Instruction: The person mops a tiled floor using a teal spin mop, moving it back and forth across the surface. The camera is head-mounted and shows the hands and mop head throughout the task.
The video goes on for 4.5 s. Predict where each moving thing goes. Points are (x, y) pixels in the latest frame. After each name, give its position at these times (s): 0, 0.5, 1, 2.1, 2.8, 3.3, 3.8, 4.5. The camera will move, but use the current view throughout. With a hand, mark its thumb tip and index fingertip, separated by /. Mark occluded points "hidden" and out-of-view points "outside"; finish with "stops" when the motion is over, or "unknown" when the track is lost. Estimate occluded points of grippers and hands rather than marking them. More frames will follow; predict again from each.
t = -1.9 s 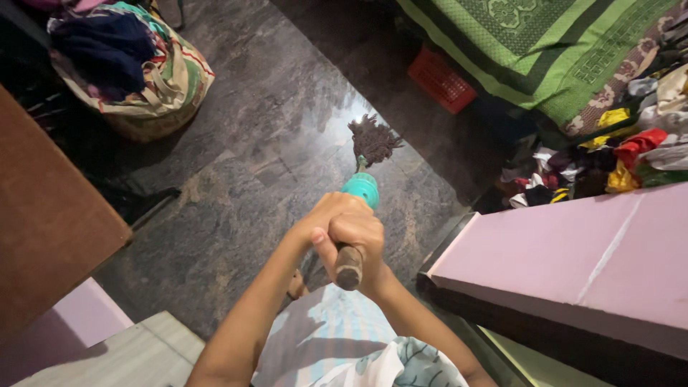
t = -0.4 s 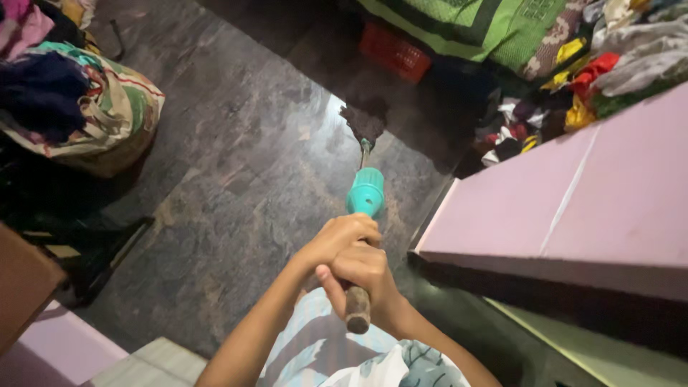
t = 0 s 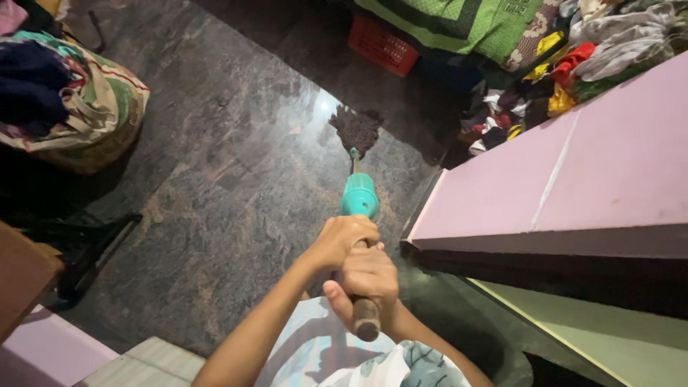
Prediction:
mop with teal wringer and wooden handle: (359, 198) (374, 106) (380, 72) (382, 189) (419, 68) (402, 62) (255, 44) outside
left hand: (380, 250)/(370, 247) (377, 162)/(366, 158) (393, 134)/(377, 128) (390, 235)/(370, 234) (421, 113)/(415, 102) (429, 113)/(421, 109) (343, 85)/(340, 85) (264, 34)/(261, 31)
right hand: (326, 283)/(352, 297) (325, 169)/(342, 177) (347, 129)/(360, 135) (320, 256)/(351, 272) (368, 97)/(385, 111) (396, 52)/(412, 71) (331, 63)/(353, 80) outside

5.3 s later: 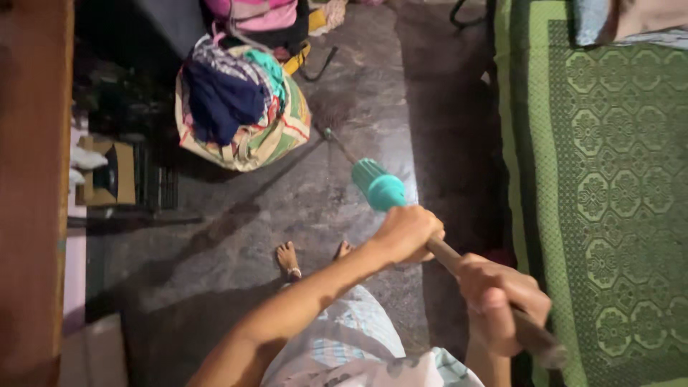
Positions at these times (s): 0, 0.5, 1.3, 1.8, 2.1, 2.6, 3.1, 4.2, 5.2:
mop with teal wringer and wooden handle: (381, 187) (359, 176) (351, 84) (349, 150) (329, 195) (357, 125) (407, 16) (373, 187) (447, 96)
left hand: (433, 242)/(429, 240) (404, 235)/(403, 231) (370, 139)/(356, 138) (357, 211)/(354, 197) (346, 244)/(346, 237) (362, 184)/(353, 174) (379, 72)/(393, 62) (383, 250)/(366, 249) (435, 158)/(423, 154)
right hand: (498, 294)/(486, 307) (450, 285)/(437, 291) (337, 152)/(352, 165) (322, 219)/(345, 237) (306, 280)/(326, 306) (301, 180)/(319, 209) (359, 65)/(370, 77) (305, 323)/(334, 335) (401, 147)/(406, 164)

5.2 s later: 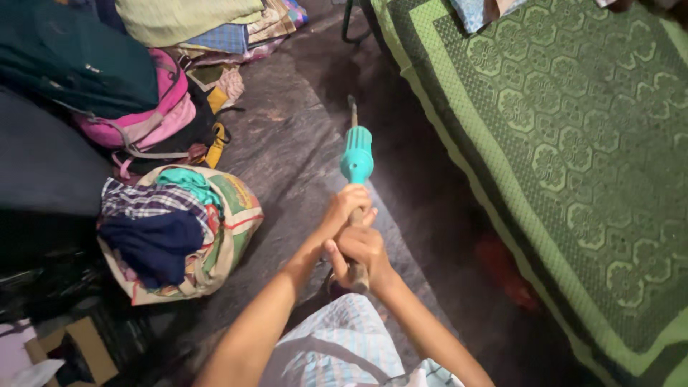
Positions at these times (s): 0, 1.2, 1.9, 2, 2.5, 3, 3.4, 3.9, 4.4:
mop with teal wringer and wooden handle: (357, 158) (387, 218) (405, 202) (399, 229) outside (380, 351) (430, 245) (427, 281) outside
left hand: (375, 211)/(362, 213) (396, 260)/(386, 259) (407, 252)/(398, 248) (403, 274)/(390, 270) outside outside/(365, 380) (424, 300)/(407, 291) (416, 337)/(398, 327) outside
right hand: (330, 240)/(343, 257) (344, 313)/(371, 330) (367, 289)/(387, 304) (352, 316)/(374, 337) outside outside (372, 344)/(389, 351) outside outside

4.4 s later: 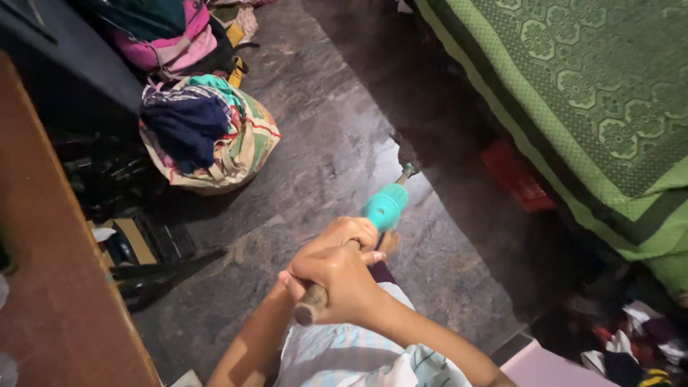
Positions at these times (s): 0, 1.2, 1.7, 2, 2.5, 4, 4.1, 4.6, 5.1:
mop with teal wringer and wooden handle: (385, 207) (459, 125) (439, 177) (408, 246) (399, 219) (363, 229) (357, 231) (344, 181) (306, 114)
left hand: (379, 260)/(367, 246) (443, 178)/(437, 164) (439, 226)/(420, 217) (424, 308)/(415, 294) (446, 285)/(444, 270) (450, 270)/(439, 276) (448, 272)/(433, 280) (422, 220)/(417, 222) (360, 146)/(358, 147)
right hand: (288, 280)/(306, 284) (385, 188)/(395, 191) (372, 242)/(401, 254) (383, 334)/(416, 348) (430, 337)/(439, 320) (487, 340)/(479, 335) (481, 334)/(475, 336) (454, 236)/(456, 251) (374, 138)/(375, 154)

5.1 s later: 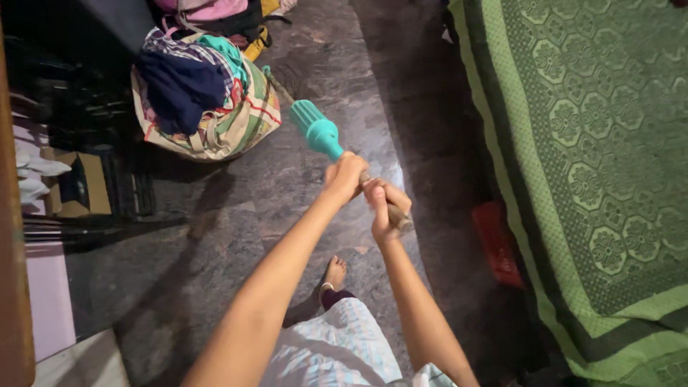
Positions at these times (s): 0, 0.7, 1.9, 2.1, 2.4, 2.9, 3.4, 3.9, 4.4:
mop with teal wringer and wooden handle: (317, 129) (351, 299) (383, 217) (374, 286) (337, 376) (360, 319) (412, 190) (410, 251) outside
left hand: (363, 175)/(360, 175) (420, 375)/(402, 371) (404, 273)/(383, 270) (397, 351)/(385, 342) outside (379, 380)/(377, 375) (409, 247)/(410, 243) (421, 316)/(413, 306) outside
right hand: (377, 188)/(373, 203) outside (361, 311)/(372, 330) outside outside outside (392, 274)/(402, 290) (389, 362)/(394, 382) outside

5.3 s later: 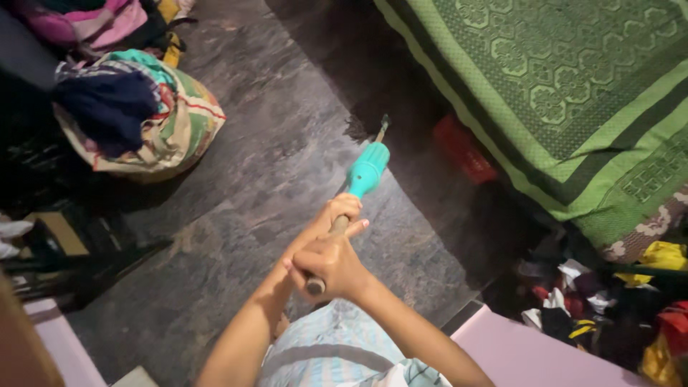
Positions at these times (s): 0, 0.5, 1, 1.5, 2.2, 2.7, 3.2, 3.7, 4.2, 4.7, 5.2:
mop with teal wringer and wooden handle: (368, 170) (388, 143) (342, 331) (344, 313) (414, 164) (395, 222) outside outside (447, 266) (449, 299) outside
left hand: (365, 232)/(358, 216) (397, 197)/(382, 188) outside/(335, 375) (371, 352)/(372, 342) (423, 221)/(424, 219) (410, 275)/(402, 272) outside outside (431, 309)/(423, 301) (428, 357)/(412, 344) outside
right hand: (295, 265)/(314, 272) (342, 211)/(358, 222) outside outside (406, 230)/(411, 242) (375, 299)/(384, 317) outside outside (372, 331)/(383, 338) (372, 384)/outside outside

